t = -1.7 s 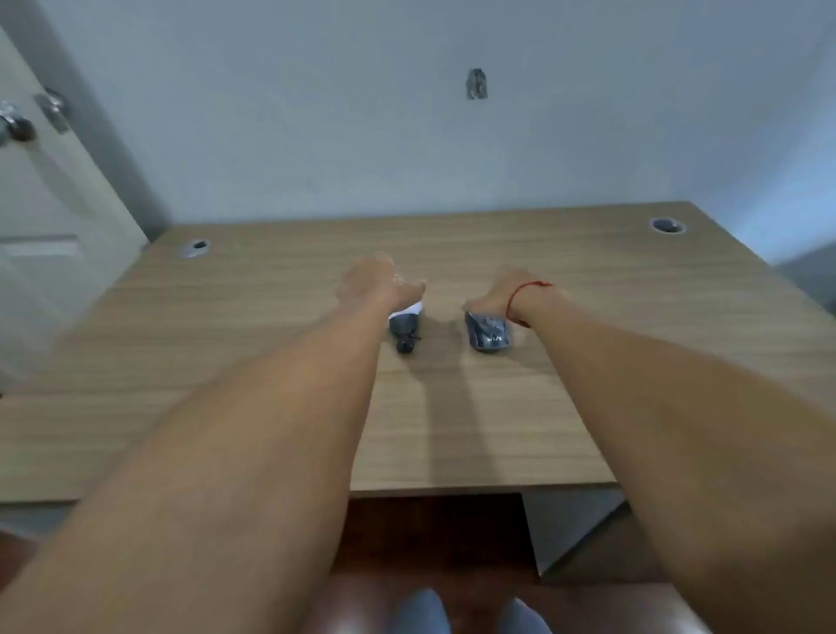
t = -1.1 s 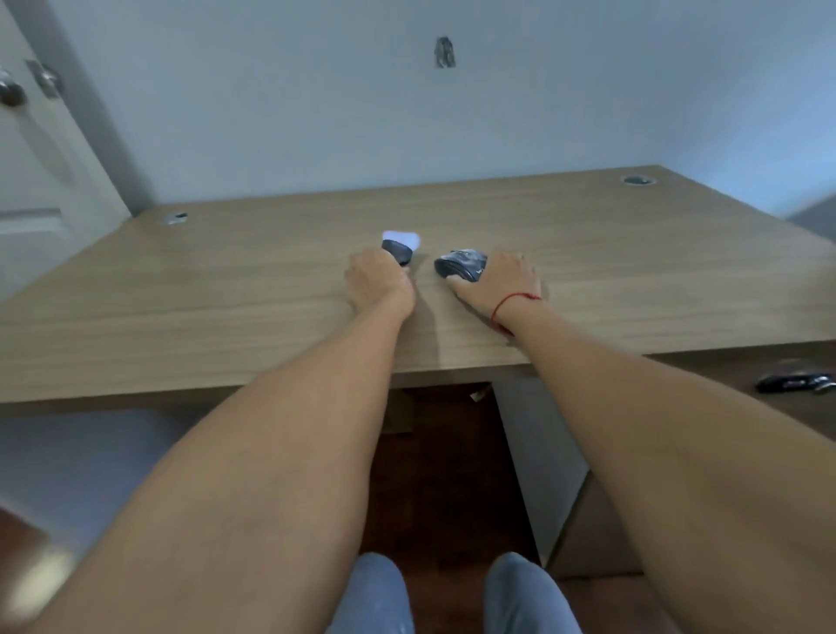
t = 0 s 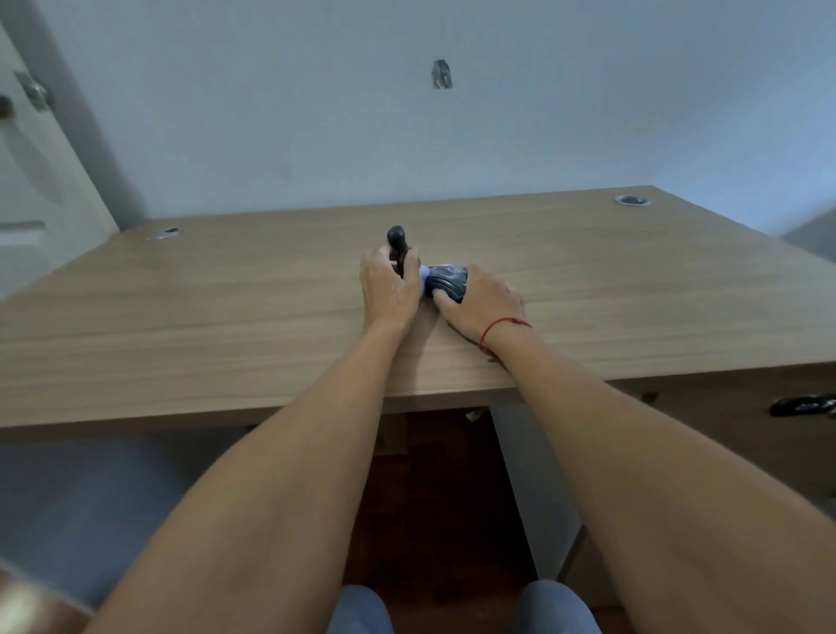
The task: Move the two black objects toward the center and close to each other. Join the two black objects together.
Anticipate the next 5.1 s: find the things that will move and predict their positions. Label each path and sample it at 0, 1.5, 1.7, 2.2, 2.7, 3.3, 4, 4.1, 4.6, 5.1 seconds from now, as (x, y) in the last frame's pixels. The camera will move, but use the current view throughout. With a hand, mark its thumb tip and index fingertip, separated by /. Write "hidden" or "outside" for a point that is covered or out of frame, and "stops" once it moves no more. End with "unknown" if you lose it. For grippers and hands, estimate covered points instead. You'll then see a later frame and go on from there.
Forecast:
black-handled brush with pale bristles: (402, 258) (403, 264) (398, 258) (422, 259) (393, 263) (389, 260) (387, 268) (388, 268) (399, 266) (409, 260)
left hand: (412, 249)/(405, 261) (412, 253)/(402, 265) (406, 248)/(401, 263) (427, 249)/(417, 262) (400, 257)/(389, 265) (394, 254)/(383, 262) (397, 260)/(388, 274) (396, 263)/(386, 275) (409, 256)/(402, 270) (408, 244)/(406, 257)
right hand: (437, 290)/(460, 284) (431, 299)/(454, 292) (427, 301)/(451, 291) (425, 301)/(454, 302) (428, 303)/(449, 293) (424, 308)/(441, 302) (432, 294)/(448, 305) (439, 289)/(449, 305) (440, 284)/(448, 300) (439, 286)/(447, 295)

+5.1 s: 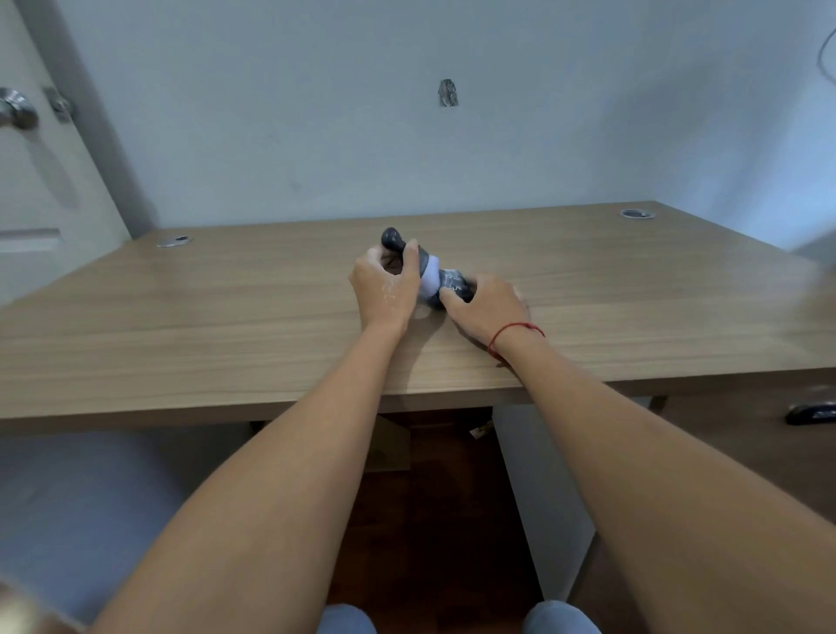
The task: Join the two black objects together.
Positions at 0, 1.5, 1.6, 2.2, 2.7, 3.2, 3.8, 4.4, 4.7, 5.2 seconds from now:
black-handled brush with pale bristles: (413, 260) (391, 260) (407, 253) (399, 265) (418, 252) (403, 265) (419, 263) stops
left hand: (412, 245)/(410, 258) (397, 254)/(387, 263) (409, 247)/(403, 257) (398, 252)/(393, 264) (421, 246)/(415, 259) (415, 258)/(406, 272) (421, 254)/(412, 257) (420, 255)/(410, 261) (423, 256)/(415, 267) (426, 254)/(422, 264)
right hand: (443, 287)/(451, 298) (443, 300)/(454, 269) (442, 301)/(456, 265) (459, 284)/(488, 262) (426, 298)/(476, 284) (431, 301)/(468, 289) (429, 300)/(461, 289) (429, 303)/(479, 258) (428, 302)/(479, 254) (432, 301)/(470, 271)

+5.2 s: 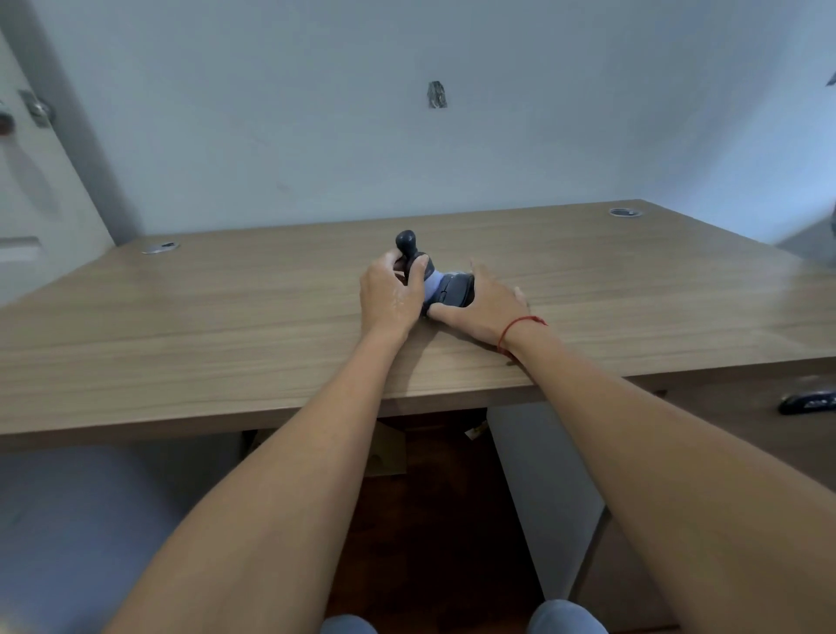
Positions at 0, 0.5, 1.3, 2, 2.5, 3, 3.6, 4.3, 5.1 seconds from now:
black-handled brush with pale bristles: (417, 263) (413, 265) (409, 267) (429, 259) (414, 265) (417, 280) (407, 269) (418, 263) (414, 265)
left hand: (423, 255)/(419, 266) (416, 257)/(410, 266) (423, 263)/(412, 270) (437, 256)/(431, 260) (421, 255)/(417, 272) (421, 269)/(411, 272) (416, 259)/(408, 280) stops
right hand: (430, 303)/(467, 272) (418, 307)/(449, 289) (427, 310)/(445, 291) (426, 309)/(443, 291) (426, 309)/(443, 296) (431, 310)/(449, 299) (434, 312)/(468, 260) (440, 308)/(455, 277) (477, 307)/(456, 275)

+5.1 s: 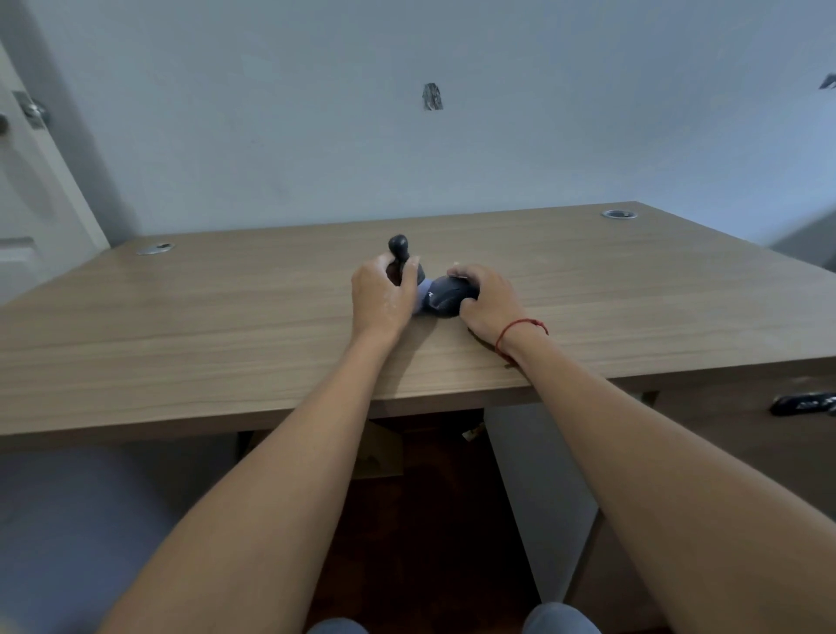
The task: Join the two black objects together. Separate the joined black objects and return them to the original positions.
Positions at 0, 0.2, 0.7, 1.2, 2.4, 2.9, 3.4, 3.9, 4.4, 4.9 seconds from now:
black-handled brush with pale bristles: (408, 267) (404, 260) (403, 265) (411, 252) (418, 266) (439, 266) (438, 274) (443, 265) (448, 279) (442, 281)
black computer mouse: (451, 295) (448, 293) (444, 290) (442, 292) (444, 303) (441, 305) (443, 313) (439, 303) (444, 315) (440, 316)
left hand: (413, 258)/(405, 283) (410, 254)/(404, 280) (409, 257)/(403, 279) (416, 245)/(415, 256) (419, 253)/(419, 256) (447, 252)/(444, 246) (449, 267)/(449, 262) (450, 264)/(450, 257) (458, 271)/(463, 268) (450, 273)/(455, 269)
right hand: (471, 309)/(451, 277) (456, 286)/(464, 270) (420, 305)/(450, 280) (412, 301)/(457, 268) (419, 317)/(453, 270) (420, 319)/(453, 271) (421, 322)/(441, 277) (429, 327)/(443, 281) (421, 330)/(442, 287) (424, 340)/(437, 279)

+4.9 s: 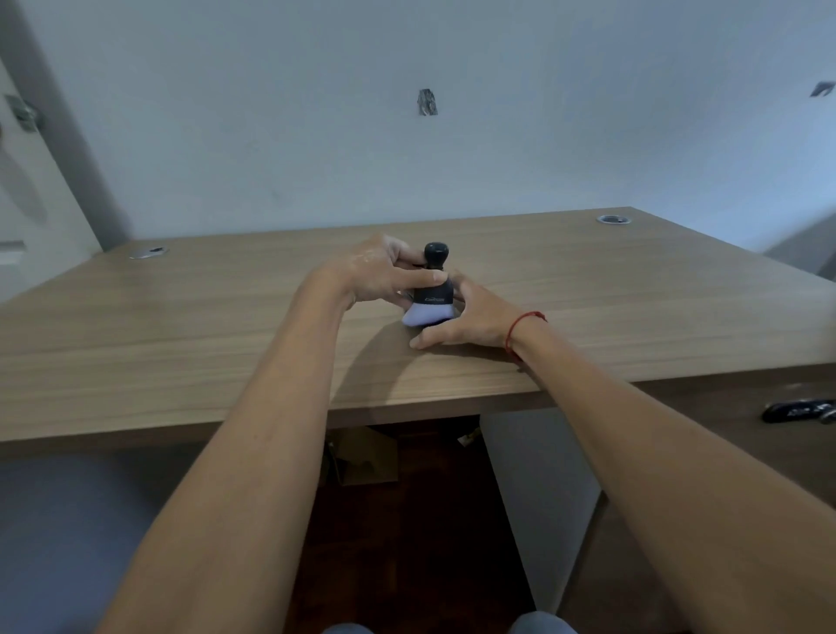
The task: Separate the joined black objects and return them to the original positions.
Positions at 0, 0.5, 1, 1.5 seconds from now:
black-handled brush with pale bristles: (432, 286) (429, 275) (427, 270) (389, 278)
black computer mouse: (431, 322) (428, 314) (428, 311) (426, 302)
left hand: (440, 278)/(446, 274) (438, 271)/(443, 261) (436, 262)/(434, 258) (400, 288)/(397, 280)
right hand: (414, 345)/(428, 284) (403, 346)/(427, 285) (403, 347)/(424, 282) (401, 325)/(421, 276)

